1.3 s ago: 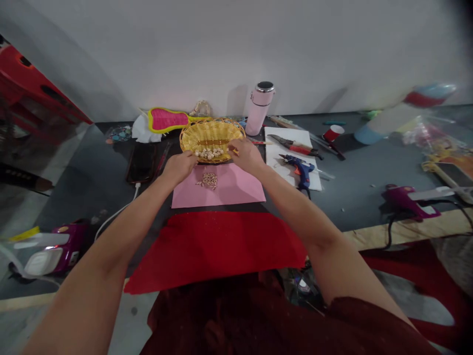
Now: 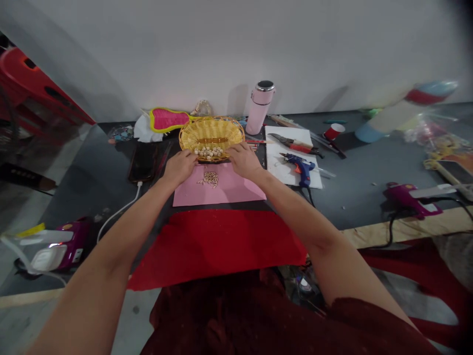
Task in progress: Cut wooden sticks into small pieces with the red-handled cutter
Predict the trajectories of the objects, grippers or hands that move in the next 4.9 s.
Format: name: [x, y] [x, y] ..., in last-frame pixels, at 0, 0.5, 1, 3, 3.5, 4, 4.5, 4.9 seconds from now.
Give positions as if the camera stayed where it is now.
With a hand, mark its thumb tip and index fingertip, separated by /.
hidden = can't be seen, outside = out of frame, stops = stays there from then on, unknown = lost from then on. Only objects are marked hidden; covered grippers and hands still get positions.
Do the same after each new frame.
left hand: [197, 162]/[198, 160] [197, 161]/[201, 156] [204, 177]/[209, 170] unknown
right hand: [233, 158]/[225, 153] [236, 157]/[227, 151] [231, 167]/[220, 160] [226, 206]/[219, 201] [226, 202]/[219, 202] [313, 164]/[301, 155] [328, 172]/[321, 170] [328, 172]/[324, 168]

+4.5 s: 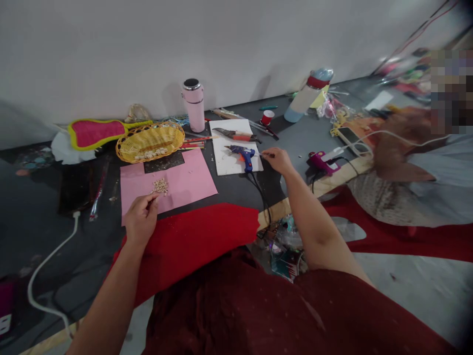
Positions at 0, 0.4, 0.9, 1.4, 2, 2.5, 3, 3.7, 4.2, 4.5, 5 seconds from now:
blue hot glue gun: [244, 153] [244, 153] [242, 152] [246, 148] [239, 150] [227, 171] [197, 179] [182, 197] stops
small thin wooden stick: [157, 196] [157, 195] [157, 196] [156, 196] [153, 196] [154, 198] [149, 199] [146, 201] stops
left hand: [156, 200]/[158, 195] [157, 200]/[159, 194] [157, 201]/[158, 195] [156, 202]/[158, 195] [153, 201]/[156, 195] [154, 202]/[157, 196] [151, 201]/[150, 196] [148, 204]/[146, 197] stops
right hand: [265, 156]/[261, 154] [265, 155]/[263, 152] [242, 161]/[250, 164] [248, 153]/[249, 157] [236, 168]/[237, 159] [225, 183]/[228, 167] [191, 195]/[190, 195] [183, 205]/[180, 213] [180, 210]/[173, 199] [183, 205]/[178, 205] [182, 208]/[182, 217]

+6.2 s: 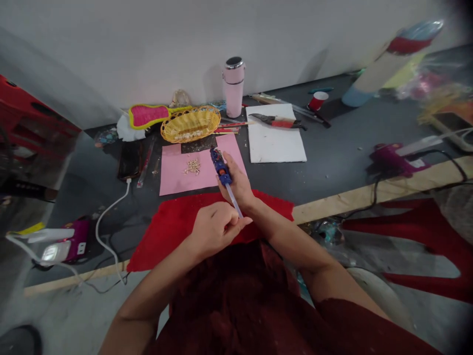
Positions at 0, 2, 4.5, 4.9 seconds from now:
yellow wicker basket: [191, 124] [191, 124] [154, 125] [156, 131]
blue hot glue gun: [221, 168] [275, 145] [282, 141] [282, 141]
left hand: [249, 219]/[230, 226] [171, 166]/[175, 165] [151, 151]/[131, 143] [152, 150]/[138, 148]
right hand: [220, 176]/[224, 150] [275, 142]/[282, 144] [217, 115]/[218, 110] [214, 114]/[212, 113]

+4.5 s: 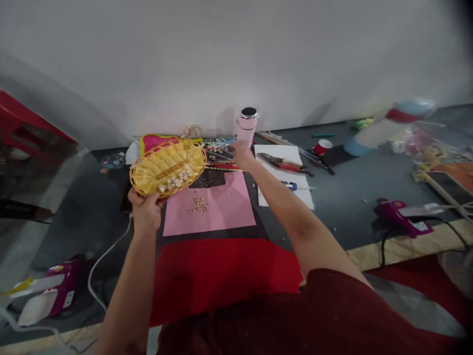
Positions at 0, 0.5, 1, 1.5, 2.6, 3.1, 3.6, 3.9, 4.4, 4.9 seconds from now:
yellow wicker basket: [169, 168] [169, 173] [171, 174] [171, 174] [172, 175] stops
beige ornament of glued wood bits: [192, 131] [192, 131] [192, 131] [192, 131] [192, 131] [196, 132] [199, 132] [200, 119] [155, 121] [157, 134]
left hand: [161, 192]/[142, 182] [163, 191]/[148, 186] [164, 193]/[150, 188] stops
right hand: [228, 154]/[228, 148] [223, 150]/[221, 148] [225, 143]/[221, 139] [215, 134]/[216, 140] [208, 143]/[209, 147] unknown

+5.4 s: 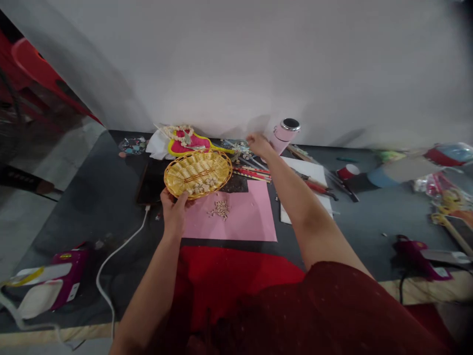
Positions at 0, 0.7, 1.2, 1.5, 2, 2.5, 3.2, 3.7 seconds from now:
yellow wicker basket: [198, 174] [199, 173] [199, 173] [204, 173] [218, 173] [217, 176] [221, 178] [221, 178]
light blue plastic wrapper scrap: hidden hidden hidden [246, 141] [238, 149] [239, 154] hidden hidden
left hand: [188, 192]/[175, 186] [188, 192]/[176, 186] [189, 190]/[177, 184] [193, 190]/[182, 183] [204, 187]/[197, 178] [202, 186]/[198, 179] [237, 153]/[237, 150] [237, 151]/[235, 151]
right hand: [248, 142]/[244, 142] [248, 150]/[248, 149] [247, 157]/[244, 156] [251, 146]/[251, 146] [248, 155]/[241, 150] [245, 151]/[241, 152] [263, 160]/[260, 160] [249, 152]/[244, 150]

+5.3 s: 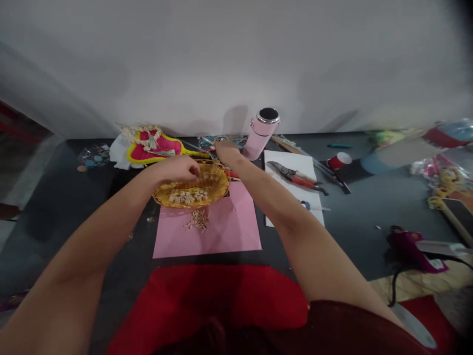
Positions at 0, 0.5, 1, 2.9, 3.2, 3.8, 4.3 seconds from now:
yellow wicker basket: [192, 186] [191, 185] [191, 185] [198, 156] [206, 147] [209, 159] [209, 159]
left hand: [196, 179]/[200, 177] [188, 166]/[188, 161] [186, 163]/[188, 163] [162, 161]/[163, 148] [176, 149]/[175, 138] [175, 184]/[168, 167] [169, 237]/[175, 222]
right hand: [217, 152]/[216, 152] [218, 132]/[212, 131] [224, 143]/[224, 141] [241, 135]/[235, 125] [255, 195]/[246, 173] [240, 311]/[220, 293] [218, 249]/[208, 245]

